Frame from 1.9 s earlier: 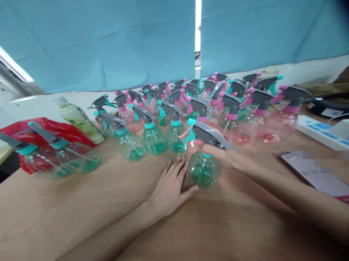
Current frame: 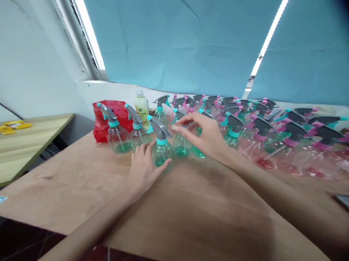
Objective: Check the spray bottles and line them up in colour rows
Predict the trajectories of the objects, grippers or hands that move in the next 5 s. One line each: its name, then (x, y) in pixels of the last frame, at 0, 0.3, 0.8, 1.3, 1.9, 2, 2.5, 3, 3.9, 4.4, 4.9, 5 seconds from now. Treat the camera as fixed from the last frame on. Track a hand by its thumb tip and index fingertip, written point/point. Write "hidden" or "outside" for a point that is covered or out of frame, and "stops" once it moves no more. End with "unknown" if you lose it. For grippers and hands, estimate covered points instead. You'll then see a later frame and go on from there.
green spray bottle with grey and teal trigger: (162, 146) (162, 138) (161, 134) stops
green spray bottle with grey and teal trigger: (181, 138) (181, 138) (183, 137) (199, 166) (266, 187) (270, 185) (263, 175) (256, 171) (261, 173) stops
left hand: (169, 158)/(157, 142) (168, 147)/(157, 133) (166, 142)/(154, 126) (208, 186)/(194, 157) (291, 223)/(270, 172) (296, 220)/(276, 170) (248, 201)/(236, 173) (238, 195)/(230, 172) (253, 202)/(235, 173) (250, 200)/(236, 173) stops
right hand: (176, 130)/(177, 126) (179, 112)/(181, 105) (182, 118)/(182, 116) (204, 147)/(210, 154) (283, 177)/(275, 164) (287, 167)/(282, 163) (266, 155)/(265, 154) (259, 150)/(255, 150) (264, 152)/(278, 160) (264, 152)/(260, 148) (263, 153)/(257, 146) (263, 153)/(256, 145)

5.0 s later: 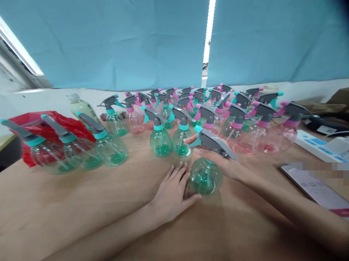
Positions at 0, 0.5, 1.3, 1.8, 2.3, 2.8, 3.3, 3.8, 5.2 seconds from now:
right hand: (196, 151)/(190, 143) (197, 151)/(191, 145) (199, 148)/(201, 148) (200, 149)/(212, 151) (198, 149)/(198, 147) (198, 149)/(194, 142) (197, 151)/(190, 135) (198, 151)/(192, 142) (199, 149)/(198, 145)

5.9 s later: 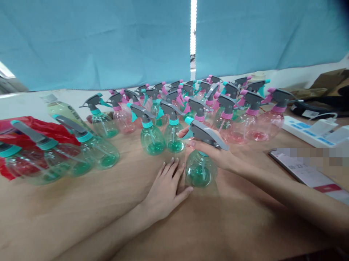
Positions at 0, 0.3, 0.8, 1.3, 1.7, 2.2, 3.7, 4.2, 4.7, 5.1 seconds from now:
right hand: (188, 142)/(187, 137) (188, 143)/(187, 137) (188, 142)/(187, 139) (187, 140)/(190, 146) (187, 140)/(190, 147) (186, 145)/(185, 141) (186, 145)/(187, 142) (187, 140)/(194, 146) (189, 141)/(204, 149) (187, 143)/(185, 141)

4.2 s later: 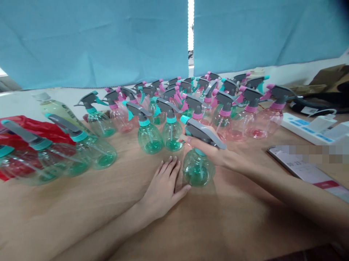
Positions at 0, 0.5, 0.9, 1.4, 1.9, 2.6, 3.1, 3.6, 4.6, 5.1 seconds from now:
green spray bottle with grey and teal trigger: (198, 159) (200, 161) (200, 161) (193, 163) (146, 176) (118, 153) (121, 142) stops
green spray bottle with grey and teal trigger: (149, 133) (149, 133) (149, 133) (149, 133) (149, 133) (149, 133) (147, 135) (147, 147) (206, 184) (209, 172)
left hand: (191, 187)/(182, 164) (190, 186)/(183, 163) (189, 185)/(184, 165) (190, 187)/(184, 162) (158, 187)/(141, 165) (123, 165)/(106, 151) (125, 150)/(110, 142) (121, 173)/(111, 155) (229, 224)/(199, 170) (223, 208)/(199, 158)
right hand: (184, 138)/(191, 144) (186, 140)/(201, 147) (184, 141)/(182, 139) (178, 142)/(172, 133) (107, 163)/(118, 155) (108, 115)/(122, 105) (130, 116)/(139, 110) (127, 125)/(142, 121) (199, 206)/(191, 168) (197, 156)/(193, 152)

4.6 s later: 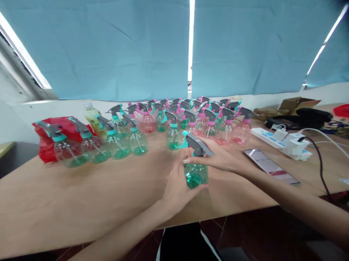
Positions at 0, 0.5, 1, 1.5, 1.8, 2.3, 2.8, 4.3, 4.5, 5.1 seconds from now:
green spray bottle with grey and teal trigger: (196, 166) (199, 160) (193, 150) (195, 152) stops
left hand: (208, 186)/(191, 153) (207, 182)/(192, 150) (185, 171)/(180, 157) (183, 170)/(180, 158) stops
right hand: (188, 162)/(186, 148) (189, 140)/(187, 140) (184, 134)/(181, 135) (184, 136)/(195, 138) (185, 138)/(187, 138) (186, 140)/(184, 137) (186, 139)/(184, 136) (192, 143)/(189, 140) unknown

